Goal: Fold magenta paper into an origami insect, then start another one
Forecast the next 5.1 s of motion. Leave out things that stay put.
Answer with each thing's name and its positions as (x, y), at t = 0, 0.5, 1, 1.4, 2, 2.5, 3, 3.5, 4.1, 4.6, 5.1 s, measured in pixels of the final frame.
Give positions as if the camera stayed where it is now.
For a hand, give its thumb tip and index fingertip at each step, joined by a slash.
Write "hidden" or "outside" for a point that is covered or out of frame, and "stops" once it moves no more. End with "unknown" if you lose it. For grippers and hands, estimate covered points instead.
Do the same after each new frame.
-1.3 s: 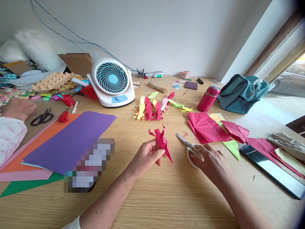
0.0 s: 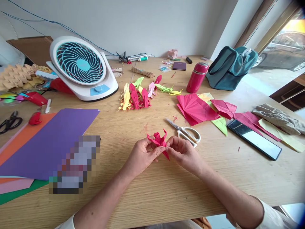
left hand: (167, 148)/(164, 147) (167, 148)/(163, 148) (165, 148)/(163, 149) (165, 147)/(163, 146) (163, 143)/(159, 147) (165, 145)/(163, 147) stops
right hand: (163, 147)/(167, 151) (165, 144)/(168, 150) (165, 145)/(167, 148) (162, 147)/(167, 151) (168, 149)/(161, 149) (169, 151)/(163, 150) (169, 152)/(163, 153) (170, 153)/(164, 154) (166, 149)/(166, 149) (167, 149)/(165, 150) (165, 144)/(170, 145)

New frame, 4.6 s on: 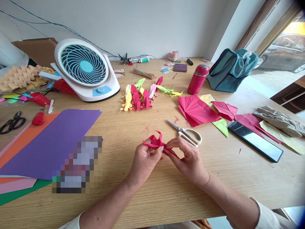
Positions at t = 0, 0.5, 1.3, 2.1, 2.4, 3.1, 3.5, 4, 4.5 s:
magenta origami insect: (157, 143) (158, 144) (158, 144) (159, 144) (160, 145) (167, 142) (171, 142) stops
left hand: (165, 146)/(165, 148) (165, 147)/(164, 150) (165, 147)/(164, 149) (166, 149)/(165, 152) (167, 151)/(165, 152) (164, 147)/(157, 147) (164, 147)/(163, 148) (164, 151)/(170, 151) (163, 151)/(168, 152)
right hand: (168, 151)/(167, 151) (167, 145)/(172, 146) (167, 146)/(171, 143) (167, 146)/(169, 143) (165, 148)/(166, 149) (166, 149)/(167, 146) (166, 147)/(167, 147) (169, 145)/(170, 149) (169, 144)/(169, 149)

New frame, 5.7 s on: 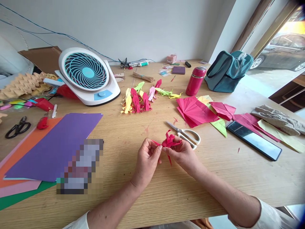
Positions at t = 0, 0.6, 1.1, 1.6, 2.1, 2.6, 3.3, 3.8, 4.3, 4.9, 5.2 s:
magenta origami insect: (168, 142) (170, 142) (167, 140) (166, 141) (166, 141) (167, 141) (157, 142) (162, 157) (166, 160) (169, 139) (168, 140)
left hand: (162, 145)/(157, 148) (167, 148)/(164, 149) (165, 145)/(163, 146) (166, 147)/(164, 148) (167, 147)/(163, 150) (163, 145)/(161, 142) (162, 144)/(162, 141) (163, 156)/(164, 159) (168, 163)/(167, 170) (163, 144)/(164, 145) (163, 146)/(163, 145)
right hand: (162, 150)/(165, 146) (165, 146)/(169, 144) (167, 145)/(169, 144) (166, 146)/(167, 144) (165, 147)/(166, 145) (168, 144)/(169, 146) (165, 146)/(164, 143) (165, 154)/(153, 147) (167, 168)/(161, 159) (171, 139)/(173, 137) (166, 143)/(170, 142)

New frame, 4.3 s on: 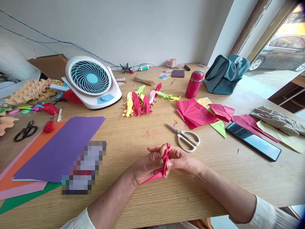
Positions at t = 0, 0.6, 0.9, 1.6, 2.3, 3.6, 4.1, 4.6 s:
magenta origami insect: (166, 160) (169, 140) (168, 141) (167, 145) (160, 144) (154, 142) stops
left hand: (167, 162)/(167, 170) (163, 145)/(164, 146) (163, 147)/(164, 146) (161, 145)/(162, 151) (164, 149)/(163, 145) (162, 146)/(162, 148) (164, 148)/(165, 148) (162, 147)/(160, 151)
right hand: (167, 167)/(161, 159) (171, 140)/(173, 138) (166, 144)/(170, 143) (165, 147)/(169, 150) (165, 145)/(165, 146) (164, 146)/(165, 143) (161, 149)/(166, 153) (163, 146)/(167, 148)

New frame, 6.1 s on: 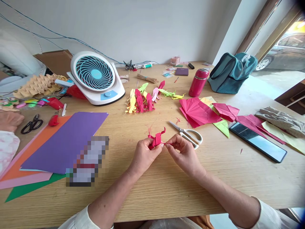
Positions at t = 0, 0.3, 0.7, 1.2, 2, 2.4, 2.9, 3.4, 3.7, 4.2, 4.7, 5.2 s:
magenta origami insect: (157, 140) (156, 139) (155, 138) (156, 139) (153, 138) (153, 141) (151, 140) (151, 138) (151, 138) (151, 139) stops
left hand: (163, 144)/(157, 152) (163, 144)/(154, 150) (165, 145)/(155, 150) (168, 146)/(158, 150) (164, 142)/(162, 147) (167, 144)/(164, 150) (165, 142)/(162, 148) (164, 140)/(161, 146) (165, 141)/(161, 146) (164, 140)/(161, 147) (164, 140)/(162, 149) (164, 141)/(163, 147)
right hand: (165, 144)/(167, 147) (169, 146)/(168, 151) (170, 152)/(163, 153) (169, 154)/(163, 154) (162, 147)/(164, 152) (164, 148)/(165, 153) (164, 147)/(163, 150) (166, 146)/(165, 149) (168, 146)/(164, 150) (166, 145)/(168, 149) (163, 145)/(164, 147) (163, 145)/(164, 145)

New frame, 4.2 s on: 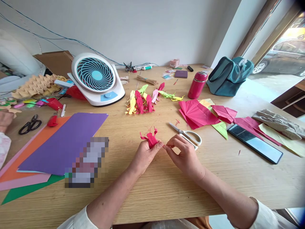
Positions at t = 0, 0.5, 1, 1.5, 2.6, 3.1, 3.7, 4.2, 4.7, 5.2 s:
magenta origami insect: (152, 140) (153, 140) (153, 141) (155, 141) (156, 136) (158, 137) stops
left hand: (164, 141)/(161, 148) (164, 141)/(162, 150) (164, 142)/(163, 148) (165, 143)/(164, 146) (163, 140)/(160, 140) (161, 139)/(162, 142) (161, 138)/(161, 137) (159, 137)/(160, 135) (162, 139)/(162, 139) (161, 138)/(160, 139)
right hand: (166, 146)/(168, 150) (163, 146)/(164, 148) (163, 146)/(164, 146) (164, 145)/(166, 148) (167, 142)/(168, 147) (168, 140)/(173, 147) (168, 139)/(171, 147) (169, 139)/(168, 145) (166, 142)/(169, 147) (171, 136)/(165, 143)

